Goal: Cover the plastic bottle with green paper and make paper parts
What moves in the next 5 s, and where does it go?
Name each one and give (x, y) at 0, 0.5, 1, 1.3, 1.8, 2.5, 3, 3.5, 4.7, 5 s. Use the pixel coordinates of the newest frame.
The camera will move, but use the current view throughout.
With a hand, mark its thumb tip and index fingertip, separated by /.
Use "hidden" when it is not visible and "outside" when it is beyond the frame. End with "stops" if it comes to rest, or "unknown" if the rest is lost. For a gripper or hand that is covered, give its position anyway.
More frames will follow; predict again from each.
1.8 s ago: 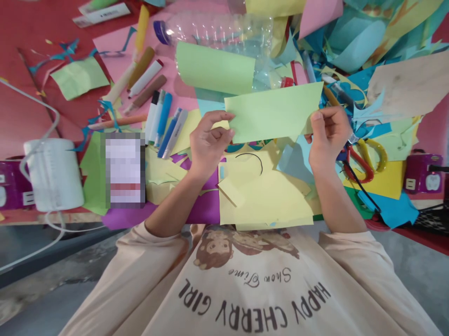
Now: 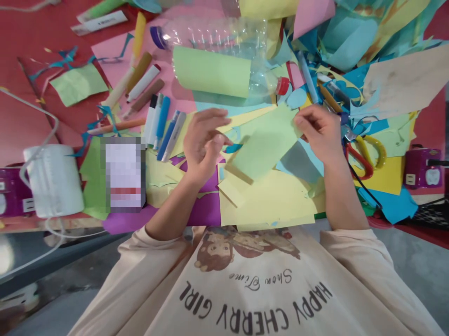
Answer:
light green paper strip: (267, 143) (262, 151) (259, 153) (260, 158) (259, 151) stops
white marker with black tip: (150, 119) (150, 119) (150, 119) (150, 119) (152, 112) (276, 157) (283, 164) (299, 135) (287, 139) (279, 132)
black marker cap: (154, 101) (154, 101) (154, 101) (154, 101) (154, 101) (243, 164) hidden hidden (203, 110) (203, 110)
left hand: (223, 140)/(233, 124) (273, 206)/(284, 178) (275, 207)/(282, 178) (255, 168)/(261, 166) (153, 120)/(152, 108) (261, 166)/(251, 161) (262, 172)/(262, 169) (220, 139)/(226, 124) (273, 201)/(284, 178) (273, 201)/(285, 178)
right hand: (296, 116)/(296, 125) (267, 127)/(267, 135) (264, 144)/(256, 142) (261, 156)/(256, 152) (264, 153)/(259, 148) (269, 166)/(257, 144) (267, 166)/(255, 162) (299, 131)/(285, 125) (271, 132)/(268, 136) (275, 124)/(257, 118)

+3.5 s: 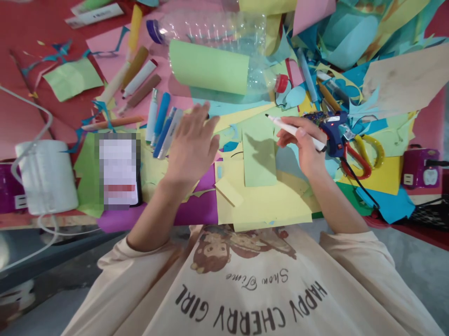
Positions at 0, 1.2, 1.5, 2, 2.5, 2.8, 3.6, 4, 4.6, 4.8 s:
white marker with black tip: (295, 133) (284, 137) (276, 130) (276, 132) (269, 141) (268, 143) (268, 144) (274, 139) (283, 135) (285, 134)
left hand: (217, 136)/(223, 122) (270, 200)/(282, 177) stops
right hand: (297, 129)/(283, 123) (268, 130)/(265, 134) (272, 122)/(255, 116) (273, 124)/(258, 120) (250, 142)/(251, 145) (251, 145)/(251, 148) (252, 143)/(252, 148) (257, 136)/(259, 143) (267, 132)/(270, 140) (270, 132)/(273, 140)

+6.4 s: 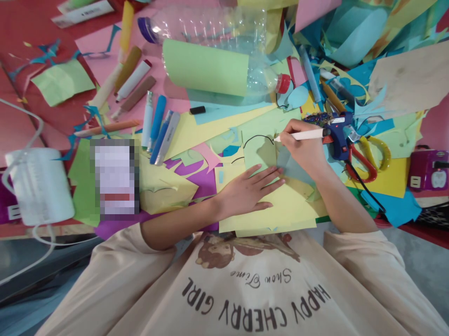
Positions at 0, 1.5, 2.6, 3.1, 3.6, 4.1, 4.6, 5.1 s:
white marker with black tip: (303, 135) (311, 133) (283, 150) (272, 152) (271, 150) (269, 149) (182, 113) (209, 143)
black marker cap: (198, 110) (198, 110) (243, 149) (236, 153) (236, 152) (235, 151) (163, 135) (194, 163)
left hand: (272, 204)/(284, 181) (238, 138)/(241, 129) (252, 148)/(255, 147) (259, 154)/(256, 151) (256, 152)/(253, 153) (251, 149)/(254, 151) (169, 130)/(167, 105) (256, 191)/(265, 187)
right hand: (284, 137)/(290, 144) (284, 127)/(285, 131) (266, 154)/(265, 149) (265, 150)/(265, 159) (265, 148)/(264, 159) (265, 146)/(264, 157) (280, 130)/(274, 131) (277, 138)/(263, 129)

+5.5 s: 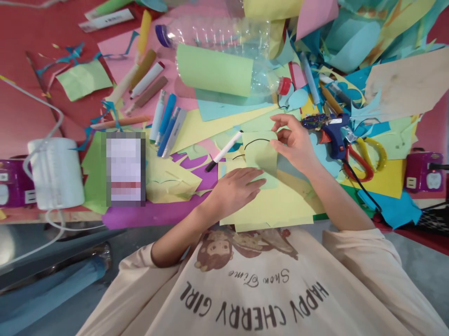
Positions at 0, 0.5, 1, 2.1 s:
light green paper strip: (260, 157) (264, 159) (270, 149) (263, 150)
white marker with black tip: (225, 150) (221, 145) (186, 126) (186, 126)
black marker cap: (210, 166) (207, 157) (175, 148) (175, 148)
left hand: (256, 187)/(263, 183) (212, 151)/(215, 142) (246, 156)/(242, 139) (263, 159)/(265, 157)
right hand: (269, 141)/(270, 122) (274, 137)/(275, 117) (290, 121)/(291, 103) (297, 143)/(306, 120)

